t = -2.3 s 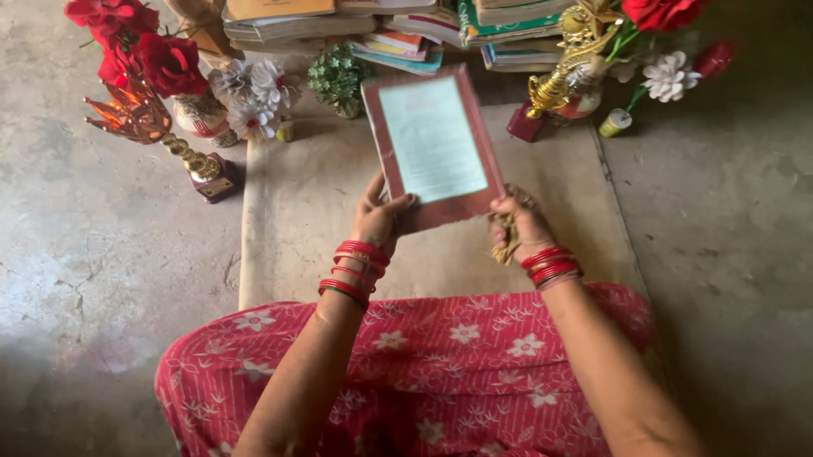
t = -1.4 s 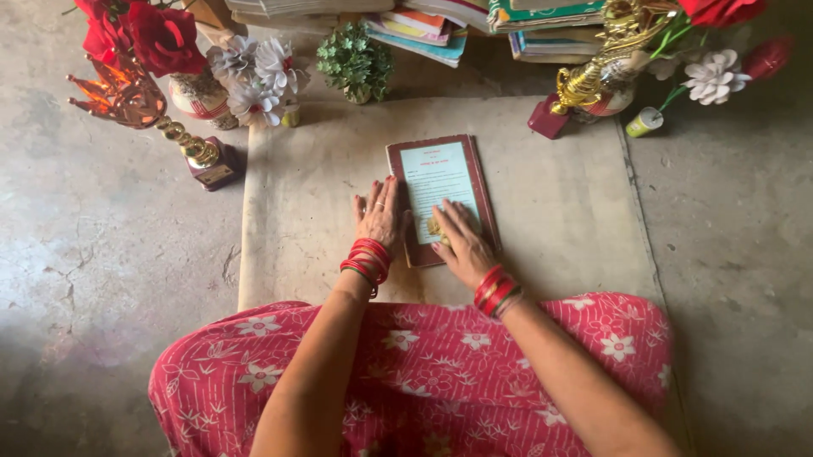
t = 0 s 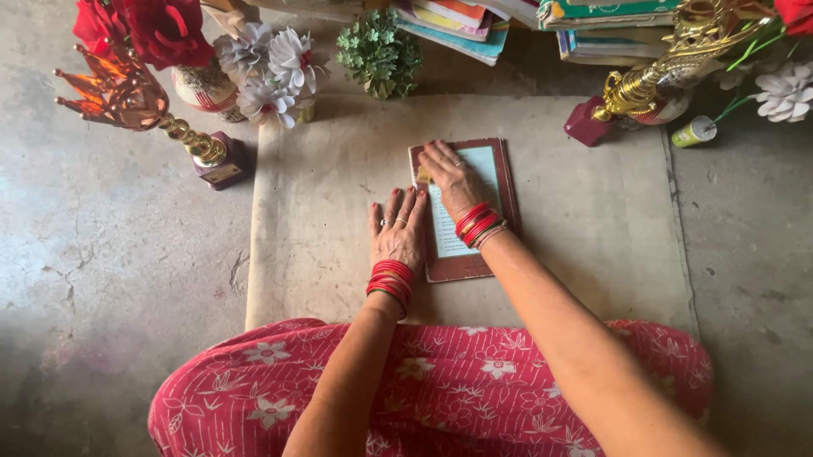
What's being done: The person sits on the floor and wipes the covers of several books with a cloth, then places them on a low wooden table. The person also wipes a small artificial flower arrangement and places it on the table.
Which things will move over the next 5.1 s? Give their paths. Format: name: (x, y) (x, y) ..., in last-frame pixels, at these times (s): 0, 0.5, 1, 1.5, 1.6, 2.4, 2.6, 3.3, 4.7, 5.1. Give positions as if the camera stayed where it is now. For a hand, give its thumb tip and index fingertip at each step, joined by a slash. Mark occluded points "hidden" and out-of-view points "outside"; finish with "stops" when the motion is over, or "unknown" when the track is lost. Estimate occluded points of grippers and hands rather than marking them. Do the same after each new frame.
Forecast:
paperback book with peacock cover and maroon back: (465, 209) (464, 210) (462, 208) (464, 206) (466, 209) (467, 209) (465, 208) (471, 215) (452, 196) (452, 200)
small yellow cloth: (424, 174) (478, 169) (483, 223) (439, 190) (445, 197) (495, 256) (503, 261) (529, 248) (418, 243) (377, 146)
left hand: (412, 231)/(419, 191) (413, 228)/(419, 192) (413, 226)/(421, 189) (410, 227)/(417, 187) (415, 225)/(412, 185) (415, 225)/(425, 191) (416, 224)/(425, 191) (415, 229)/(424, 193) (345, 186)/(399, 160) (361, 184)/(405, 166)
right hand: (445, 171)/(424, 153) (500, 175)/(485, 148) (503, 226)/(483, 202) (460, 191)/(434, 175) (449, 213)/(425, 200) (519, 263)/(497, 239) (530, 272)/(507, 244) (519, 223)/(514, 227) (436, 263)/(415, 258) (394, 169)/(377, 159)

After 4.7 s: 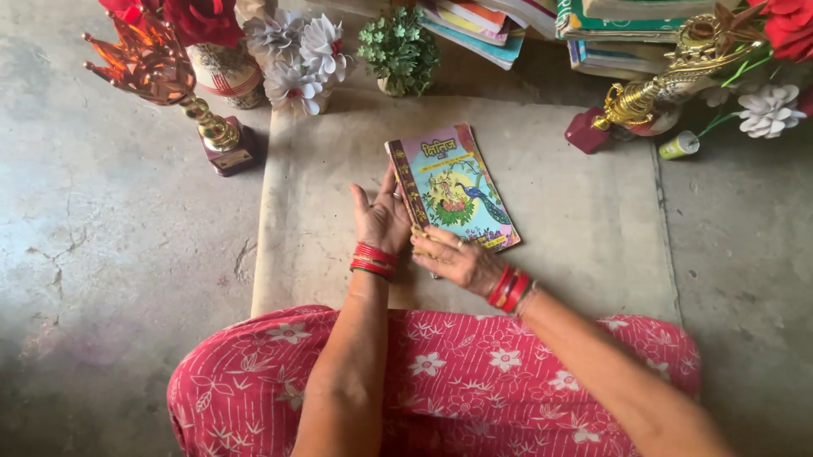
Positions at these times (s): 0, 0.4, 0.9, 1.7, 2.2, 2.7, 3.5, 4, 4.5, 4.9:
paperback book with peacock cover and maroon back: (452, 193) (451, 198) (453, 198) (442, 186) (431, 182) (438, 184) (438, 182) (440, 180) (435, 179) (433, 181)
small yellow cloth: (420, 236) (384, 141) (440, 183) (507, 232) (468, 251) (466, 255) (419, 170) hidden hidden hidden
left hand: (348, 180)/(402, 157) (363, 179)/(406, 163) (416, 200)/(399, 157) (406, 190)/(385, 156) (395, 182)/(371, 157) (379, 176)/(393, 160) (359, 182)/(376, 153) (354, 180)/(378, 150) stops
right hand: (437, 257)/(418, 251) (400, 164)/(384, 154) (461, 124)/(442, 115) (514, 221)/(506, 202) (473, 248)/(479, 226) (474, 245)/(458, 221) (432, 187)/(412, 169) (406, 167)/(385, 145) (437, 142)/(417, 121) (454, 150)/(438, 120)

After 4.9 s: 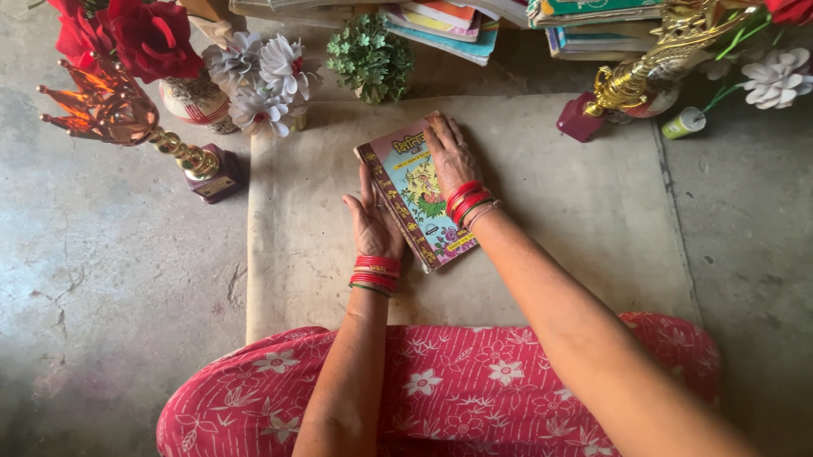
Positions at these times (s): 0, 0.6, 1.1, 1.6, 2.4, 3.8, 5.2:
paperback book with peacock cover and maroon back: (424, 190) (427, 191) (433, 192) (429, 192) (429, 190) (462, 206) (478, 198)
small yellow cloth: hidden hidden hidden (431, 197) hidden hidden (545, 260)
left hand: (340, 196)/(366, 161) (342, 197)/(367, 162) (339, 200)/(367, 164) (335, 198)/(364, 163) (339, 196)/(367, 161) (414, 213)/(391, 158) (428, 228)/(412, 163)
right hand: (448, 154)/(427, 124) (479, 202)/(459, 168) (420, 197)/(389, 175) (464, 213)/(436, 192) (439, 269)/(411, 248) (528, 197)/(490, 211) (516, 234)/(510, 206)

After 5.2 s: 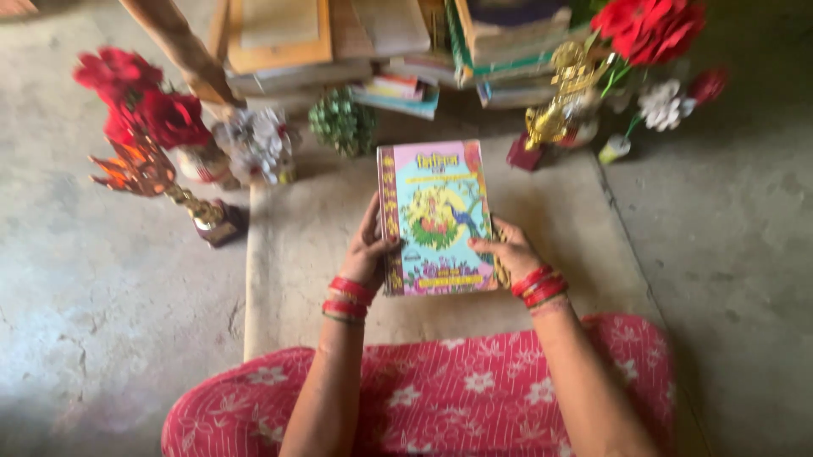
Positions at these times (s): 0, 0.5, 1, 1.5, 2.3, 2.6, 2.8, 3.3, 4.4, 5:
paperback book with peacock cover and maroon back: (437, 218) (435, 204) (440, 157) outside outside outside outside outside outside hidden
small yellow cloth: (500, 267) (507, 253) (528, 220) (576, 119) outside outside outside outside hidden hidden
left hand: (396, 244)/(381, 196) (388, 232)/(369, 177) (384, 197)/(356, 117) (357, 59)/outside outside outside outside outside outside (372, 54)/outside
right hand: (472, 245)/(467, 225) (476, 228)/(469, 203) (491, 188)/(487, 158) (529, 53)/(521, 0) outside outside outside outside unknown

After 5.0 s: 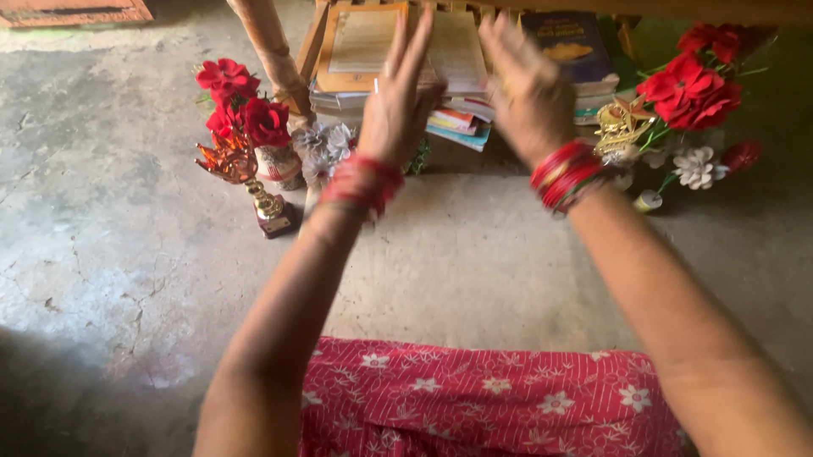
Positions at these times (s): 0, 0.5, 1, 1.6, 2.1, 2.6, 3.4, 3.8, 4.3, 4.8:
small yellow cloth: hidden (393, 217) hidden hidden hidden (502, 256) (520, 232) (505, 218) (492, 213) (479, 219)
bunch of white artificial flowers in small pots: (325, 149) (325, 149) (333, 164) (436, 219) (451, 229) (474, 220) (480, 214) (483, 214) (484, 206) (457, 183)
left hand: (440, 88)/(422, 23) (351, 205)/(325, 188) (356, 198)/(346, 188) (430, 232)/(427, 225) (424, 245)/(425, 240) (429, 245)/(428, 235) (465, 231)/(460, 215) (471, 243)/(470, 227) (464, 237)/(470, 222) (444, 209)/(452, 195)
right hand: (491, 82)/(489, 30) (383, 224)/(385, 196) (357, 199)/(361, 184) (443, 247)/(442, 230) (456, 252)/(459, 227) (485, 230)/(487, 221) (516, 228)/(531, 200) (511, 228)/(499, 200) (512, 223)/(495, 203) (484, 224)/(468, 210)

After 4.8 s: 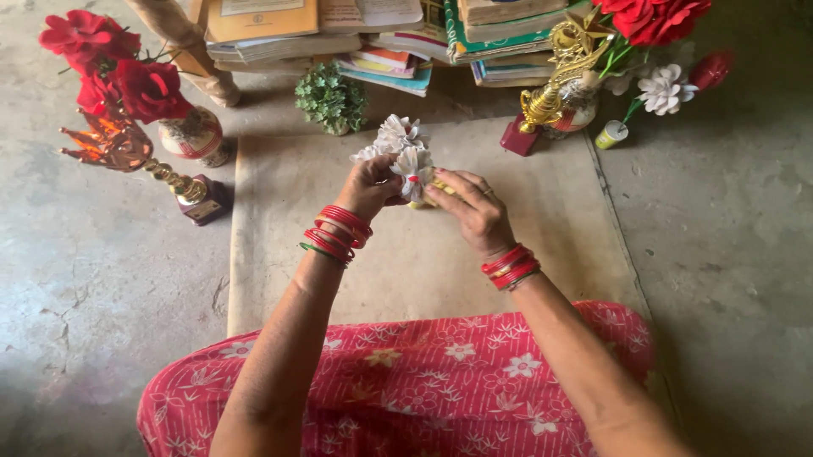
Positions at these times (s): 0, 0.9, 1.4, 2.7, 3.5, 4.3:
small yellow cloth: (441, 189) (411, 205) (400, 197) (427, 199) (376, 168) (400, 157)
bunch of white artificial flowers in small pots: (399, 157) (391, 169) (384, 168) (380, 168) (386, 174) (391, 172)
left hand: (403, 178)/(411, 160) (392, 195)/(402, 176) (375, 190)/(360, 140) (351, 173)/(334, 138) (379, 196)/(366, 155) (384, 199)/(370, 155)
right hand: (447, 194)/(426, 181) (421, 206)/(397, 199) (407, 197)/(385, 180) (416, 186)/(418, 160) (399, 184)/(374, 165) (416, 171)/(396, 155)

